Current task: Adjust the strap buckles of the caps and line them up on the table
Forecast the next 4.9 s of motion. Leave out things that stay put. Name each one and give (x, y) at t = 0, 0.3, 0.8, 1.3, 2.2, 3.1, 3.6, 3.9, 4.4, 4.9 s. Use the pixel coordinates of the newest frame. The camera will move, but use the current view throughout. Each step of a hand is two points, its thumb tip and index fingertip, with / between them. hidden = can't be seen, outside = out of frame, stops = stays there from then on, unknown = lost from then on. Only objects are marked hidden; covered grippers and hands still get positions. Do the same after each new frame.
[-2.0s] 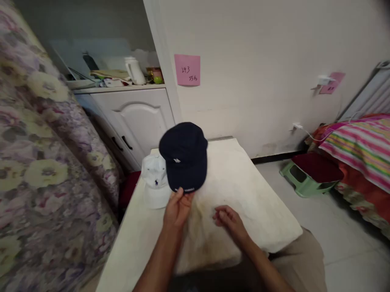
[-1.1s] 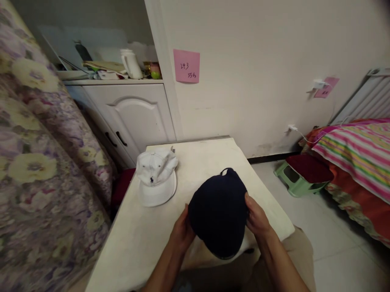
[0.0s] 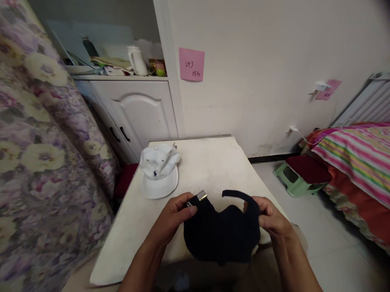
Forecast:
navy baseball cap: (222, 233) (226, 249) (232, 267) (235, 268) (236, 274) (234, 274) (233, 272) stops
left hand: (199, 208)/(198, 209) (202, 226)/(200, 227) (212, 250)/(213, 247) (219, 257)/(218, 259) (221, 262)/(222, 264) (228, 259)/(224, 263) (220, 255)/(219, 255) (220, 252)/(218, 254) stops
right hand: (258, 223)/(248, 215) (264, 244)/(255, 234) (271, 272)/(261, 263) (261, 246)/(259, 245) (241, 236)/(239, 246) (225, 250)/(229, 251) (229, 248)/(232, 246) (227, 241)/(234, 247) (227, 243)/(231, 247) (226, 242)/(230, 246)

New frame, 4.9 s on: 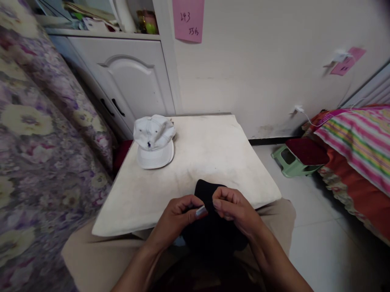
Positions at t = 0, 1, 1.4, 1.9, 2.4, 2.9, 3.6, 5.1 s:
right hand: (211, 202)/(216, 207) (210, 206)/(213, 210) (211, 208)/(215, 210) (214, 211)/(216, 212) (213, 207)/(215, 208) (213, 206)/(215, 209) (212, 208)/(214, 211) (217, 207)/(213, 202)

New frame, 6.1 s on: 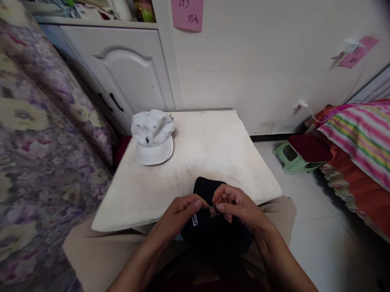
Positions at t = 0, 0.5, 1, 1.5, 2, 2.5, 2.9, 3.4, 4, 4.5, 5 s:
left hand: (205, 201)/(209, 213) (207, 213)/(203, 221) (208, 214)/(204, 222) (207, 215)/(202, 223) (207, 216)/(202, 223) (199, 209)/(199, 211) (203, 210)/(202, 222) (203, 213)/(202, 223) (195, 201)/(199, 222) (205, 214)/(200, 222) (206, 221)/(203, 223)
right hand: (216, 208)/(216, 203) (217, 206)/(215, 208) (216, 213)/(219, 216) (214, 214)/(217, 217) (209, 227)/(208, 211) (209, 221)/(210, 214) (207, 220)/(206, 216) (208, 221)/(208, 217) (208, 224)/(208, 215) (214, 217)/(215, 217) (214, 217)/(215, 217)

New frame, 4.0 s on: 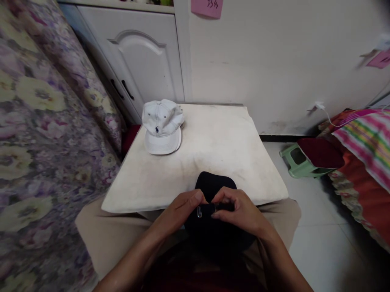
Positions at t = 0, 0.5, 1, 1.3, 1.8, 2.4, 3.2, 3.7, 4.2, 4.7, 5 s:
left hand: (203, 192)/(205, 213) (211, 206)/(205, 213) (212, 213)/(208, 214) (211, 212)/(208, 214) (211, 213)/(210, 215) (206, 198)/(209, 214) (213, 209)/(207, 216) (214, 215)/(210, 216) (214, 218)/(209, 218) stops
right hand: (213, 216)/(214, 208) (220, 210)/(221, 210) (219, 209)/(221, 210) (219, 208)/(221, 210) (219, 209)/(223, 212) (218, 208)/(223, 207) (220, 208)/(221, 210) (221, 212)/(225, 214) stops

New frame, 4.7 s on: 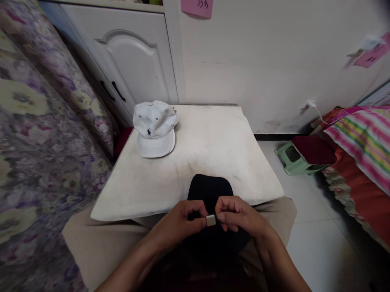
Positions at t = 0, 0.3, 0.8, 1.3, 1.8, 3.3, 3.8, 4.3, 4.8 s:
left hand: (211, 222)/(204, 227) (211, 222)/(203, 226) (208, 219)/(202, 224) (208, 220)/(204, 223) (212, 222)/(204, 223) (206, 217)/(201, 226) (206, 220)/(205, 226) (206, 226)/(205, 218) (203, 220)/(200, 226)
right hand: (216, 218)/(221, 220) (216, 217)/(220, 219) (215, 215)/(219, 218) (214, 216)/(218, 218) (211, 219)/(213, 214) (219, 220)/(220, 221) (221, 222)/(214, 211) (210, 225)/(211, 216) (209, 219)/(212, 215)

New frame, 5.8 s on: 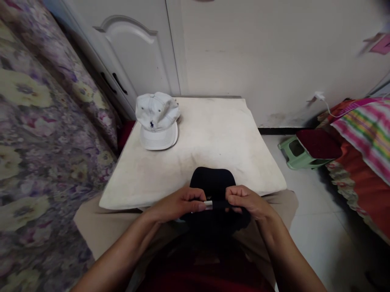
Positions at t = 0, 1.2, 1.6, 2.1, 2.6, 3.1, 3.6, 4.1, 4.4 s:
navy baseball cap: (216, 211) (217, 219) (219, 218) (221, 217) stops
left hand: (209, 207)/(202, 211) (207, 208)/(206, 207) (210, 200)/(213, 204) (208, 209)/(212, 203) (210, 203)/(215, 202) (210, 201)/(216, 201) (211, 205)/(217, 202) (209, 215)/(212, 211) (214, 222)/(218, 209)
right hand: (225, 198)/(230, 205) (215, 212)/(222, 212) (216, 211)/(220, 214) (217, 210)/(218, 206) (215, 218)/(220, 212) (218, 206)/(227, 209) stops

